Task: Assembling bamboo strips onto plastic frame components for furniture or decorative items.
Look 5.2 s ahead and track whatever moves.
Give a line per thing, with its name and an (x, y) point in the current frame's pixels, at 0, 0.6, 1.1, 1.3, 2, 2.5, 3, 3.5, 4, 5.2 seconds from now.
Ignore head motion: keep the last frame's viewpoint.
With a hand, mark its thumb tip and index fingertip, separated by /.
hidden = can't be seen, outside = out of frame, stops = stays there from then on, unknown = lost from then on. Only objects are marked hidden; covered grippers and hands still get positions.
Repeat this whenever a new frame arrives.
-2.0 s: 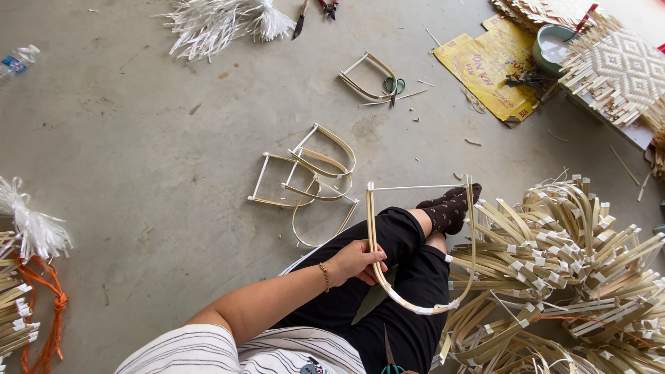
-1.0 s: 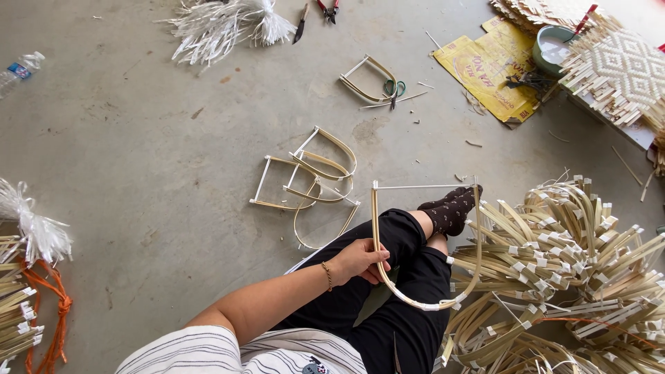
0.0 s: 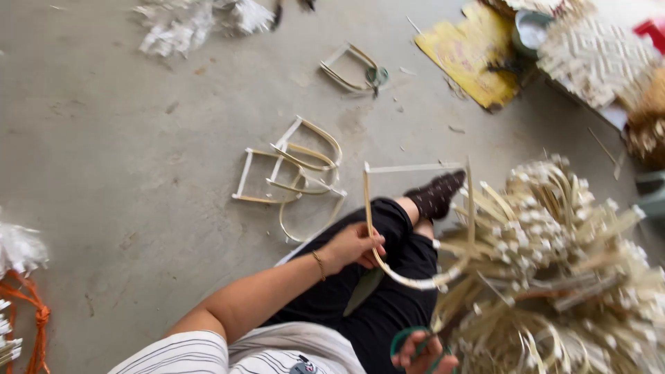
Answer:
U-shaped bamboo frame with white crossbars: (419, 223) (389, 205) (384, 205) (380, 205) (382, 204) (396, 228) (391, 219) (381, 282) (369, 289) (425, 303)
green-handled scissors: hidden (397, 315) (395, 310) (390, 312) (409, 320) (440, 316) (436, 328) (467, 323) (468, 337) (501, 345)
left hand: (381, 236)/(379, 240) (380, 250)/(377, 248) (382, 253)/(379, 250) (380, 253)/(377, 249) (377, 254)/(375, 250) (379, 262)/(376, 256) (375, 258)/(370, 253) (362, 268)/(359, 259) (373, 234)/(375, 233) (375, 239)/(377, 233)

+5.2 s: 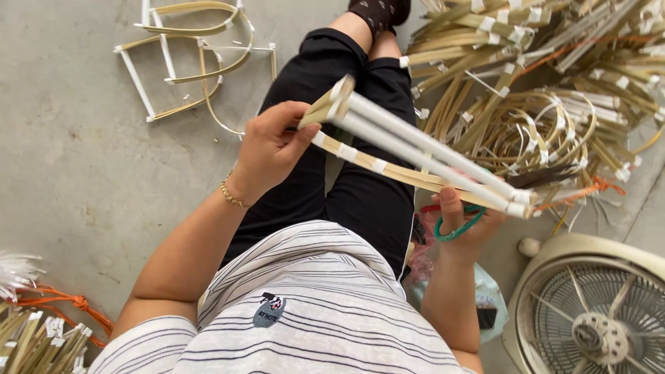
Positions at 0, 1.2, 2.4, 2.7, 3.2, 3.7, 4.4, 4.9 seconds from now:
U-shaped bamboo frame with white crossbars: (410, 156) (174, 11) stops
U-shaped bamboo frame with white crossbars: hidden hidden (476, 163) (413, 153) (389, 165) (409, 147) (426, 172) (425, 156)
green-handled scissors: (488, 199) (386, 242) stops
left hand: (312, 122)/(312, 112) (307, 132)/(303, 103) (357, 148)/(352, 105) (362, 129)/(371, 115) (349, 124)/(355, 112) (347, 129)/(355, 122) (350, 130)/(356, 129) (346, 124)/(359, 126)
right hand: (447, 190)/(470, 172) (470, 125)/(468, 121) (573, 205)/(539, 195) (517, 230)/(486, 203) (464, 215)/(441, 204) (488, 196)/(456, 182) (331, 193)/(338, 186) (344, 180)/(347, 192)

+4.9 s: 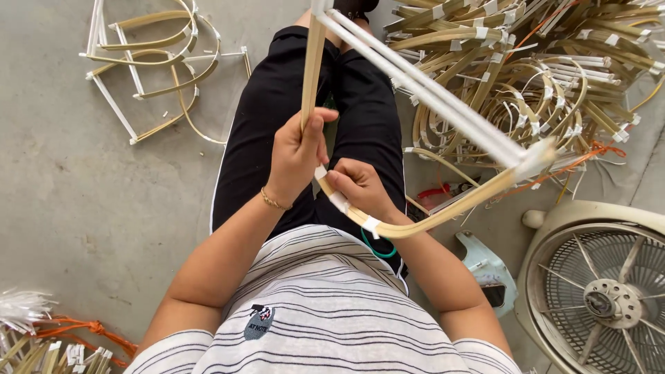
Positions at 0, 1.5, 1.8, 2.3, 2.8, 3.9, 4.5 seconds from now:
U-shaped bamboo frame with white crossbars: (405, 140) (439, 194) (422, 186) (416, 189) (446, 213) (333, 126) (333, 132)
left hand: (317, 120)/(332, 119) (346, 135)/(359, 131) (342, 131)/(351, 114) (331, 130)/(336, 142) (303, 143)/(312, 156) (266, 100)/(258, 65) (265, 94)/(266, 72)
right hand: (329, 175)/(334, 186) (339, 182)/(334, 186) (338, 213)/(348, 194) (303, 201)/(319, 184) (338, 181)/(345, 195) (363, 172)/(357, 155) (358, 200)/(356, 180)

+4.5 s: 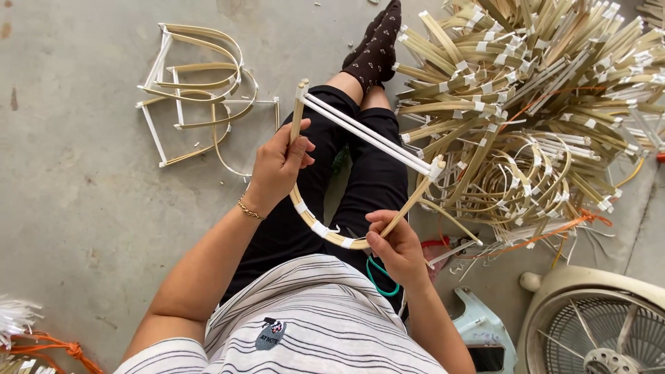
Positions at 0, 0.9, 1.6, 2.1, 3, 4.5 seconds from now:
U-shaped bamboo frame with white crossbars: (355, 175) (308, 211) (333, 210) (345, 200) (253, 203) (256, 223)
left hand: (304, 137)/(307, 121) (355, 233)/(346, 231) (360, 240)/(359, 229) (337, 220)/(355, 189) (300, 146)/(313, 143) (318, 175)/(331, 175)
right hand: (370, 237)/(370, 218) (381, 238)/(380, 255) (368, 236)/(364, 244) (438, 236)/(435, 234) (358, 278)/(360, 254) (438, 251)/(435, 245)

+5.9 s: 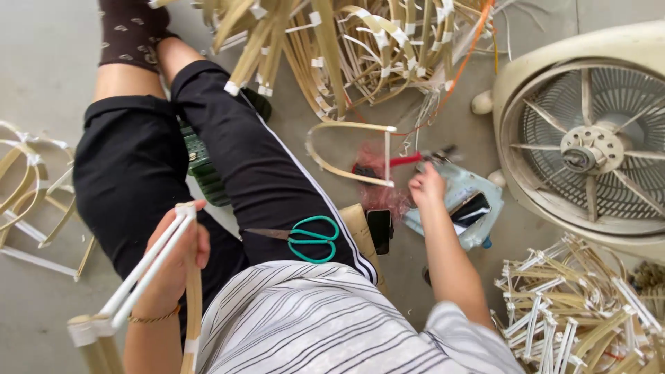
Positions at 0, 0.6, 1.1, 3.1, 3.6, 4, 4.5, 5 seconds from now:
U-shaped bamboo frame with white crossbars: (146, 306) (167, 352) (196, 359) (173, 127) (163, 120) (136, 109) (79, 315) (96, 298)
green-handled scissors: (301, 238) (301, 238) (301, 238) hidden hidden hidden (297, 221) (233, 240)
red-handled pruning shears: (424, 159) outside outside hidden hidden hidden hidden hidden
left hand: (187, 222)/(202, 205) (178, 249)/(189, 210) (176, 249)/(191, 222) (159, 182)/(179, 178) (153, 178)/(176, 175) (132, 173)/(154, 168) (55, 225)/(92, 214) (70, 224)/(109, 217)
right hand: (426, 161)/(427, 167) (289, 167)/(281, 149) (300, 172)/(295, 144) unknown

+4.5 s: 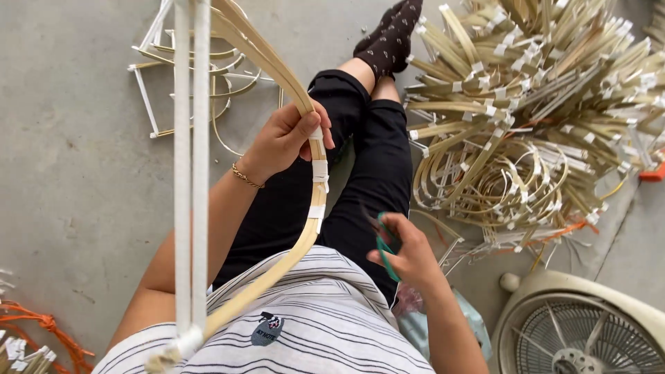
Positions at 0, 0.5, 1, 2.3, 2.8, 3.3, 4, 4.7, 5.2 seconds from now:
U-shaped bamboo frame with white crossbars: (249, 171) (270, 171) (268, 142) (310, 147) (393, 199) (384, 186) (363, 202) (279, 208) (367, 133)
green-handled scissors: (384, 239) (366, 212) (378, 206) (377, 200) (379, 217) (376, 218) (387, 231) (376, 225) (370, 235)
left hand: (316, 114)/(325, 126) (322, 121)/(330, 135) (327, 132)/(333, 153) (342, 147)/(341, 164) (343, 120)/(337, 119) (338, 114)/(334, 118) (332, 115)/(331, 116) (310, 113)/(315, 121) (299, 132)/(298, 140)
right hand: (367, 256)/(381, 224) (349, 226)/(371, 195) (359, 215)/(383, 189) (362, 206)/(386, 191) (366, 234)/(385, 202) (362, 230)/(379, 202) (379, 241)/(382, 207) (360, 234)/(386, 222) (380, 233)/(390, 206)

